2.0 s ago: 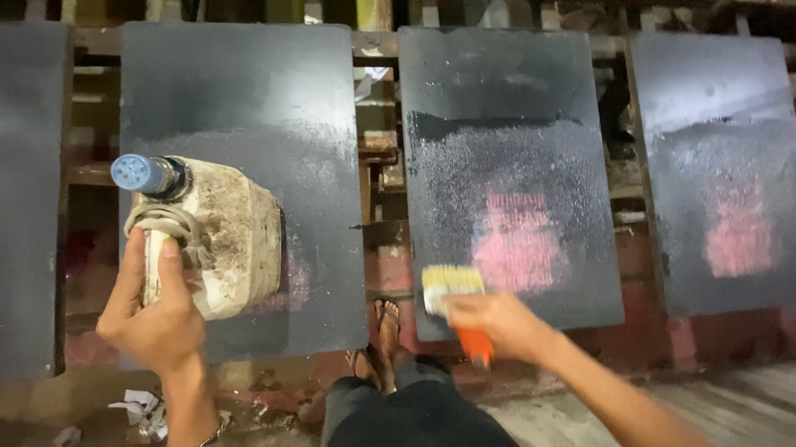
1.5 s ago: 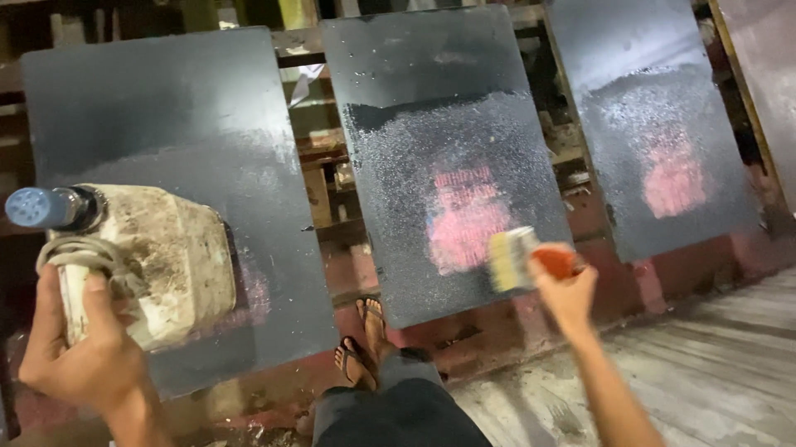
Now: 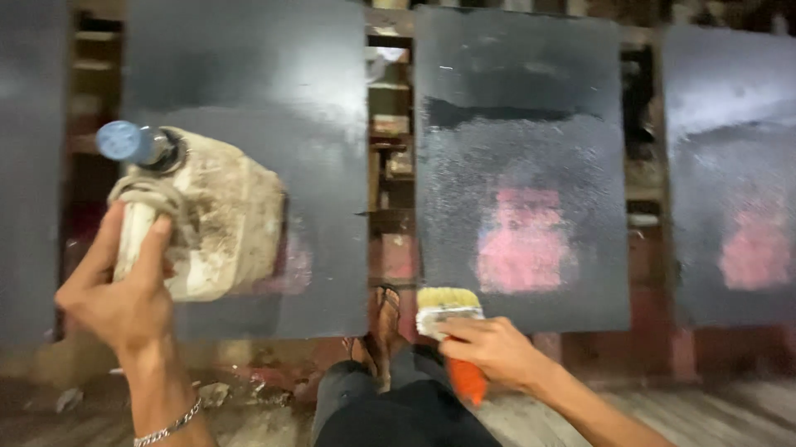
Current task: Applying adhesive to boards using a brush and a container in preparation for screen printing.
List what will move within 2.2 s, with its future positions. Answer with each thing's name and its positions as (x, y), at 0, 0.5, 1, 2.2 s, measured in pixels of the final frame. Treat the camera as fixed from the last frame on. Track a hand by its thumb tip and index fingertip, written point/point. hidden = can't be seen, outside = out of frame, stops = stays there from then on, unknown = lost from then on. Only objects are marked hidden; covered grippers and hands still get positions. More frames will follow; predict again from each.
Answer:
dirty white plastic jug with blue cap: (203, 217) (113, 290) (147, 224) (180, 220)
paintbrush with orange handle: (455, 335) (410, 287) (403, 363) (422, 352)
left hand: (162, 223)/(113, 207) (130, 221)/(139, 199) (209, 158)/(205, 155) (231, 145)/(237, 144)
right hand: (458, 348)/(454, 350) (406, 292)/(417, 288) (401, 364)/(419, 367) (418, 355)/(437, 356)

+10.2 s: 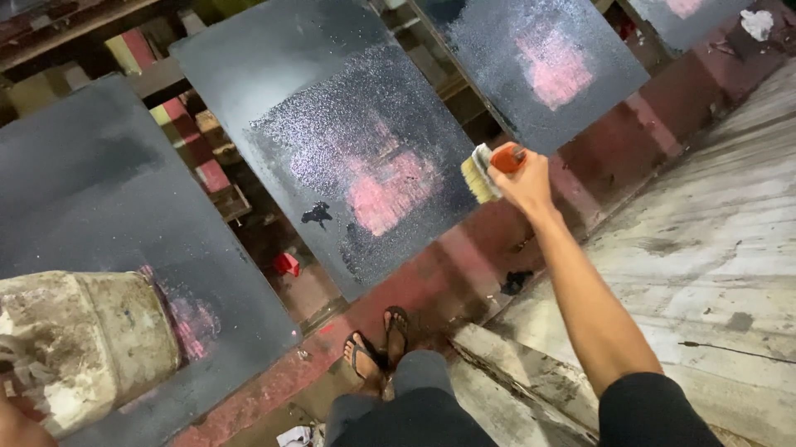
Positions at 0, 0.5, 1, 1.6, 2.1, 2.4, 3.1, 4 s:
dirty white plastic jug with blue cap: hidden hidden (80, 341) (70, 344) (74, 343) (76, 341) (73, 343) (62, 347)
paintbrush with orange handle: (494, 166) (380, 254) (486, 181) (357, 250) (251, 110) (300, 170) (322, 107) (342, 259)
right hand: (489, 172)/(491, 165) (368, 287)/(364, 259) (486, 186)/(487, 186) (364, 262)/(357, 263) (259, 119)/(255, 121) (288, 173)/(304, 189) (325, 118)/(307, 104) (349, 273)/(357, 278)

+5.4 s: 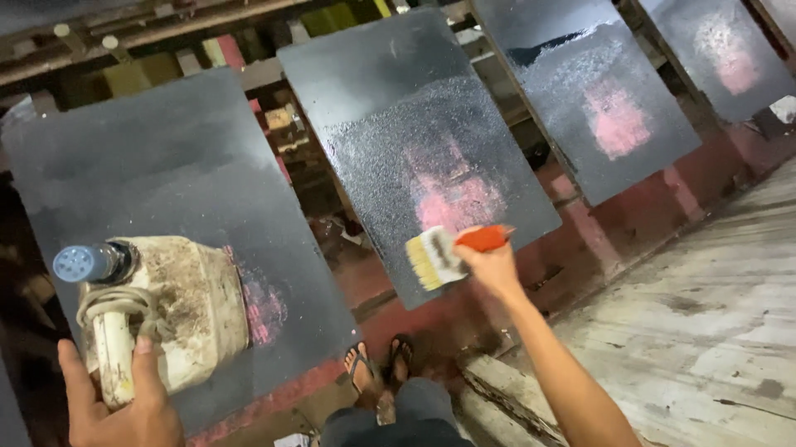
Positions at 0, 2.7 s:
dirty white plastic jug with blue cap: (162, 317) (138, 390)
paintbrush with orange handle: (456, 251) (473, 216)
left hand: (144, 340)/(57, 346) (125, 303)/(140, 289)
right hand: (458, 252)/(461, 248) (474, 216)/(480, 213)

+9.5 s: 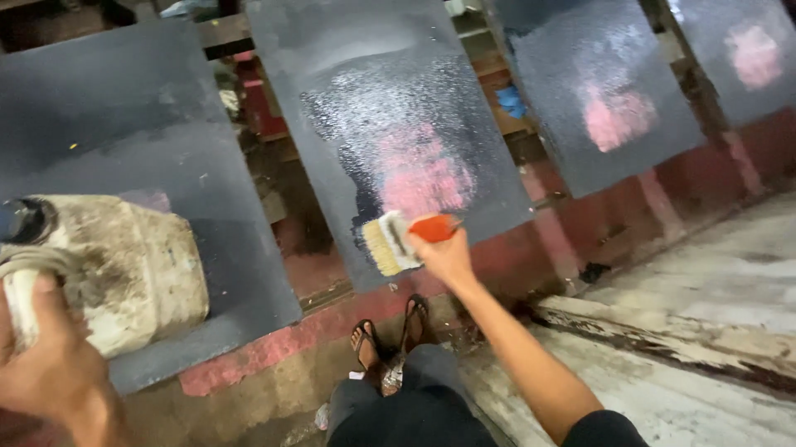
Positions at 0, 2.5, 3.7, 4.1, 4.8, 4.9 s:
paintbrush with orange handle: (408, 237) (480, 238) (348, 166) (293, 59) (436, 70) (398, 82)
left hand: (39, 277)/(3, 291) (38, 293)/(48, 325) (72, 283)/(14, 281) (75, 292)/(29, 292) (89, 294)/(26, 284) (88, 297)/(26, 283)
right hand: (408, 231)/(420, 243) (479, 250)/(478, 249) (346, 170)/(340, 171) (300, 75)/(294, 80) (420, 80)/(423, 79) (400, 89)/(392, 74)

